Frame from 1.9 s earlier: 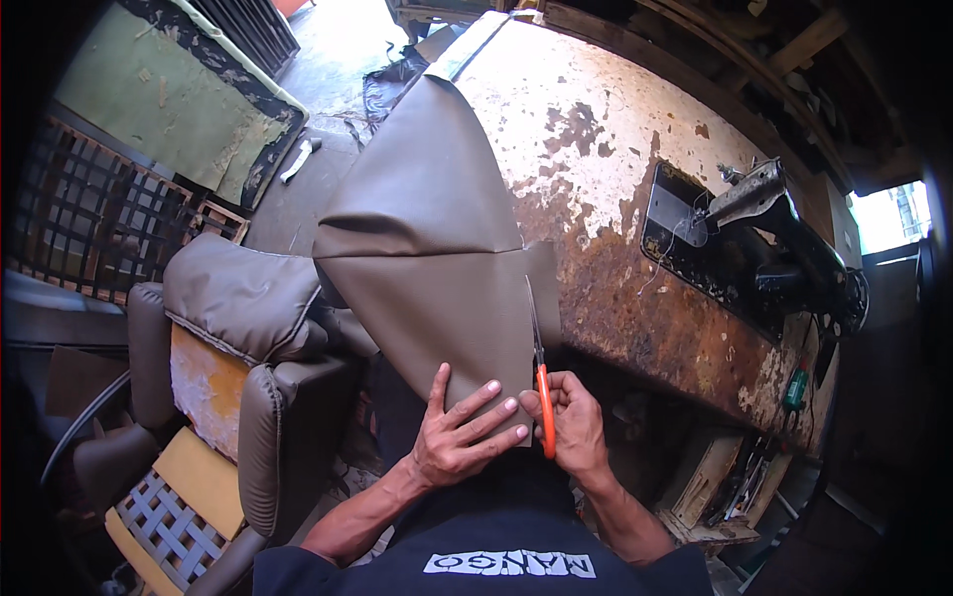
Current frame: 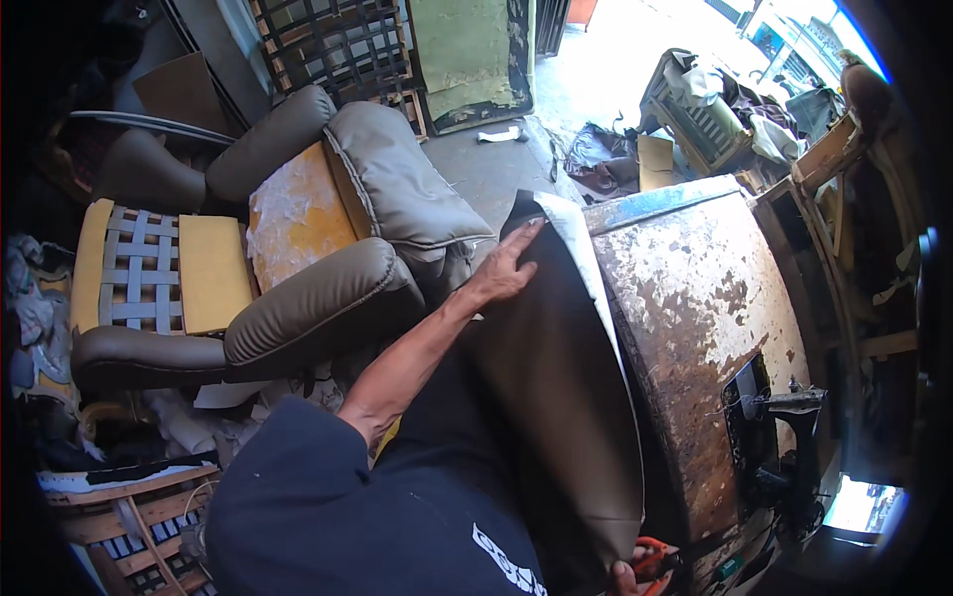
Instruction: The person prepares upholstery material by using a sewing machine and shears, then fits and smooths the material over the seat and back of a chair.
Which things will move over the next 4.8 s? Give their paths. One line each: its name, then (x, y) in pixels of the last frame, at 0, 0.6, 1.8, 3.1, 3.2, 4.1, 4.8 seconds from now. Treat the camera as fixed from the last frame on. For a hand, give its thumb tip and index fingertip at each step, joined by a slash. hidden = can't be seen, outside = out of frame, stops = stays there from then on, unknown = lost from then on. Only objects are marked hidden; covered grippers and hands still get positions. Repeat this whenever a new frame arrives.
brown faux-leather upholstery cover: (566, 380) (569, 413) (665, 334) (673, 322) (672, 324) (657, 344) (648, 348)
orange-handled shears: (666, 560) outside (561, 555) (680, 490) (681, 490) (681, 475) (677, 476)
left hand: (536, 267)/(539, 224) (557, 231)/(542, 192) (713, 296)/(723, 278) (638, 425)/(686, 398) (637, 425)/(684, 401) (605, 442)/(648, 446) (584, 444)/(624, 456)
right hand: (617, 561)/(644, 538) (617, 587)/(635, 566) (502, 553)/(523, 535) (631, 484)/(612, 474) (631, 482)/(612, 474) (631, 471)/(609, 470) (627, 473)/(600, 473)

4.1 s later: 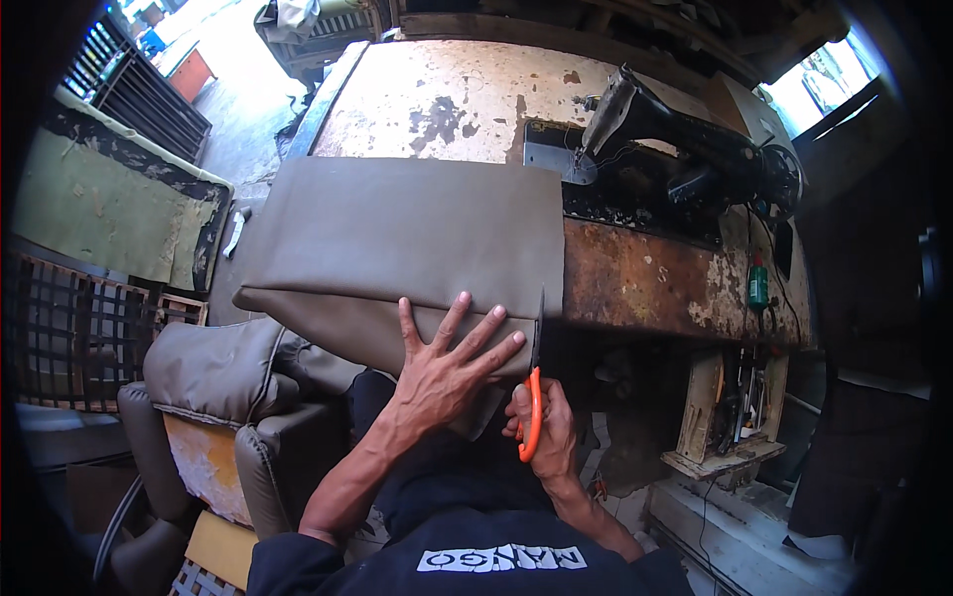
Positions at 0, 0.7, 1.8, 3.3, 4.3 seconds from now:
brown faux-leather upholstery cover: (414, 265) (415, 276) (409, 300) (317, 347) (182, 486)
orange-handled shears: (535, 375) (528, 385) (508, 379) (673, 294) hidden
left hand: (487, 374)/(518, 337) (475, 396)/(511, 369) (450, 436)/(495, 429) (437, 445)/(433, 407) (223, 582)/(233, 571)
right hand: (520, 386)/(519, 388) (517, 393)/(513, 402) (531, 367)/(520, 383) (447, 447)/(438, 384) (159, 357)/(166, 352)

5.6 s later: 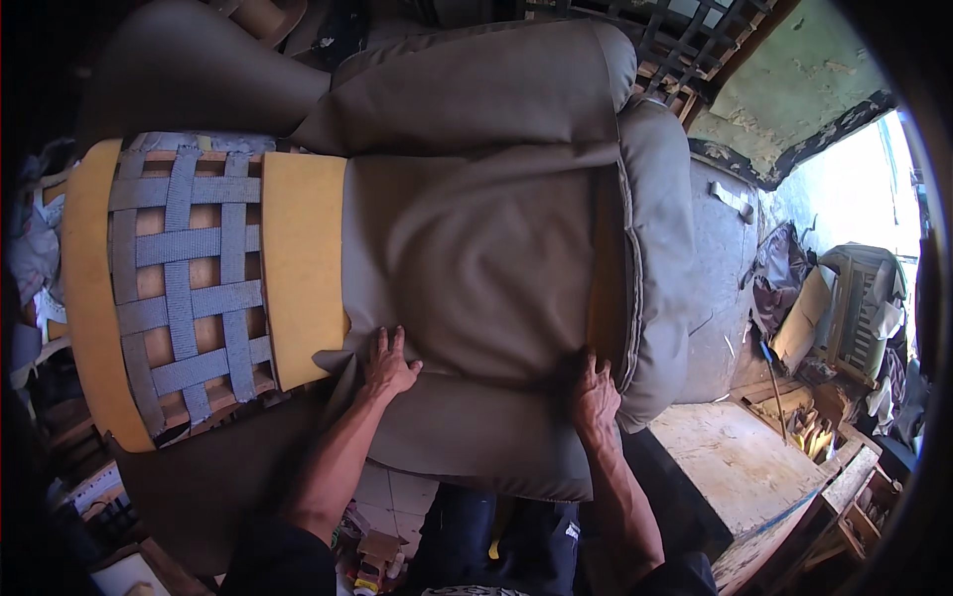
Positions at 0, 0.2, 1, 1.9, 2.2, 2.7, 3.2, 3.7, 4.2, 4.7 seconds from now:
brown faux-leather upholstery cover: (474, 261) (474, 261) (470, 251) (468, 295) (470, 290) (440, 293) (467, 295) (475, 267) (484, 263) (497, 252)
left hand: (417, 357)/(397, 322) (413, 267)/(404, 247) (354, 70)/(331, 57) (442, 161)/(442, 147) (405, 124)/(397, 116) (293, 223)/(290, 216) (366, 139)/(367, 139) (410, 142)/(400, 134) (477, 159)/(474, 136) (493, 147)/(476, 127)
right hand: (581, 372)/(592, 345) (570, 312)/(585, 282) (608, 111)/(610, 104) (576, 168)/(575, 164) (581, 110)/(578, 113) (636, 220)/(637, 209) (582, 122)/(588, 118) (575, 132)/(572, 121) (531, 156)/(524, 130) (534, 153)/(530, 131)

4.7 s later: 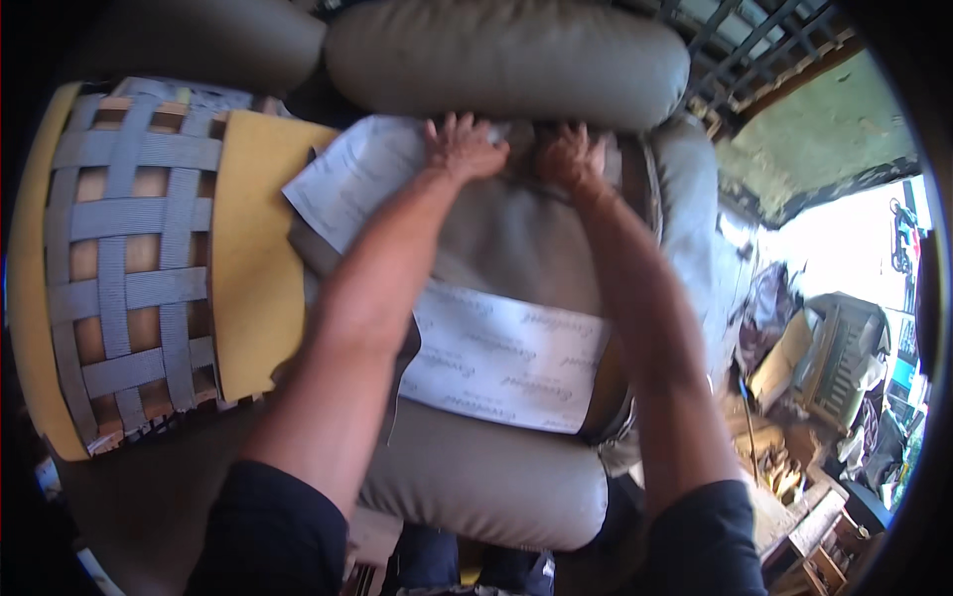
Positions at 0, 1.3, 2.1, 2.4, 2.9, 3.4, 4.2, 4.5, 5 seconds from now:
brown faux-leather upholstery cover: (476, 268) (458, 300) (456, 277) (456, 275) (456, 278) (461, 266) (448, 257) (447, 271) (458, 314)
left hand: (488, 148)/(469, 124) (383, 285)/(386, 270) (396, 404)/(398, 401) (393, 403)/(397, 397) (400, 394)/(410, 395) (403, 393)/(406, 392) (381, 389)/(381, 386) (400, 378)/(390, 371) (407, 442)/(401, 434)
right hand: (532, 161)/(529, 136) (544, 389)/(575, 349) (517, 415)/(500, 400) (519, 408)/(505, 399) (503, 416)/(489, 406) (512, 413)/(504, 410) (513, 418)/(500, 413) (525, 415)/(515, 406) (528, 460)/(526, 450)

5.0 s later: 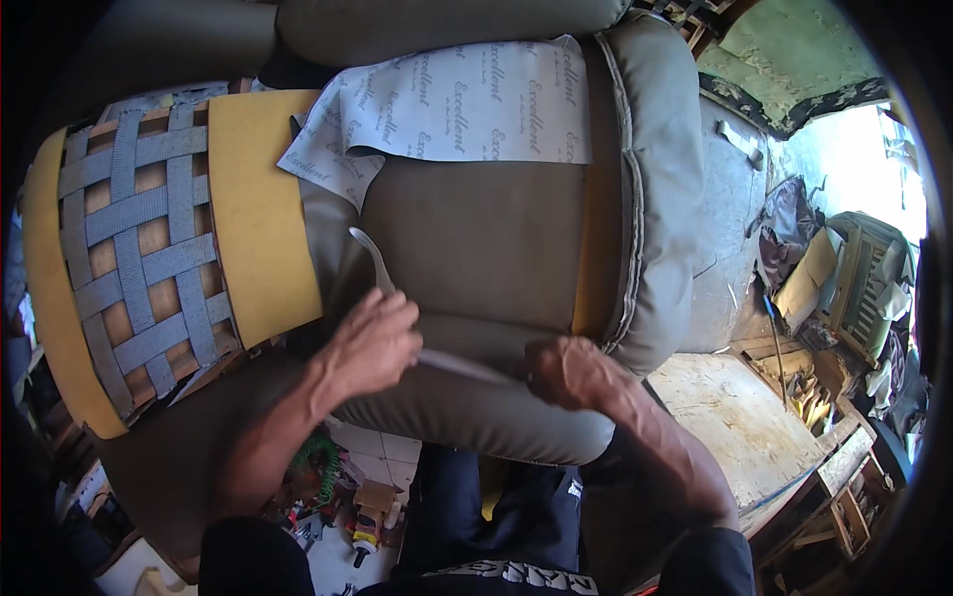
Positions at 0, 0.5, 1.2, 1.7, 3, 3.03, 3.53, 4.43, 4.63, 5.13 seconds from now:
brown faux-leather upholstery cover: (454, 223) (453, 215) (454, 192) (476, 188) (471, 186) (470, 187) (459, 190) stops
left hand: (414, 356)/(407, 348) (485, 243)/(473, 244) (528, 110)/(536, 79) (569, 76)/(568, 44) (556, 134)/(561, 98) (552, 148)/(556, 111) (546, 171)/(551, 131) (554, 175)/(558, 136) unknown
right hand: (538, 371)/(536, 361) (526, 227)/(524, 213) (613, 115)/(632, 76) (574, 125)/(600, 83) (616, 174)/(622, 143) (616, 174)/(622, 143) (609, 179)/(613, 138) (596, 80)/(585, 49) (592, 78)/(581, 52) (645, 203)/(643, 187)

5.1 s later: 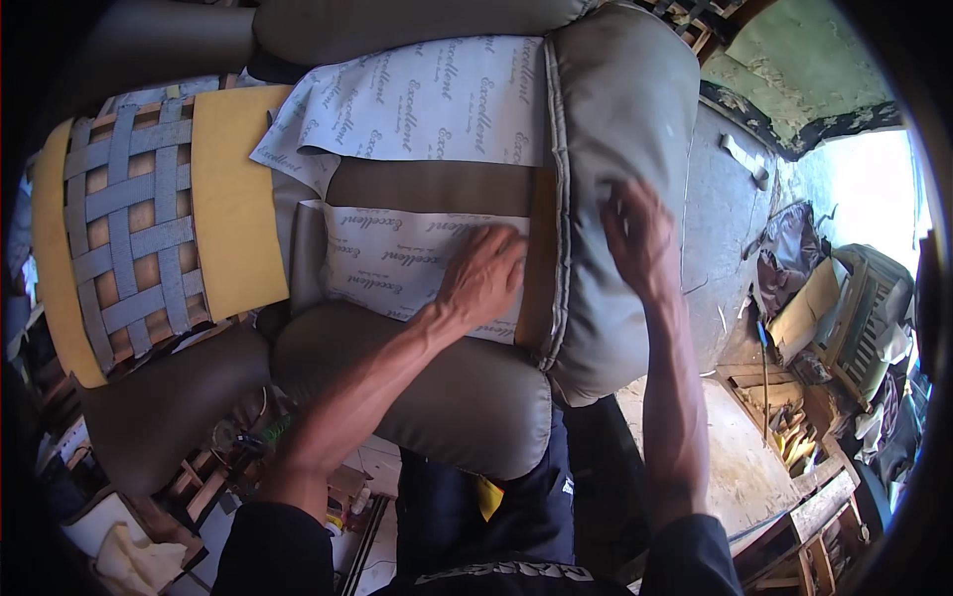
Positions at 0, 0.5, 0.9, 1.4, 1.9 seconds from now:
brown faux-leather upholstery cover: (417, 188) (425, 186) (418, 193) (423, 236) (413, 242)
left hand: (510, 272)/(521, 237) (481, 274)/(476, 214) (457, 272)/(453, 223) (434, 413)/(442, 401) (426, 426)/(442, 410)
right hand: (602, 211)/(601, 193) (546, 343)/(561, 334) (548, 337)/(559, 326) (558, 335)/(561, 326) (560, 336)/(568, 324)

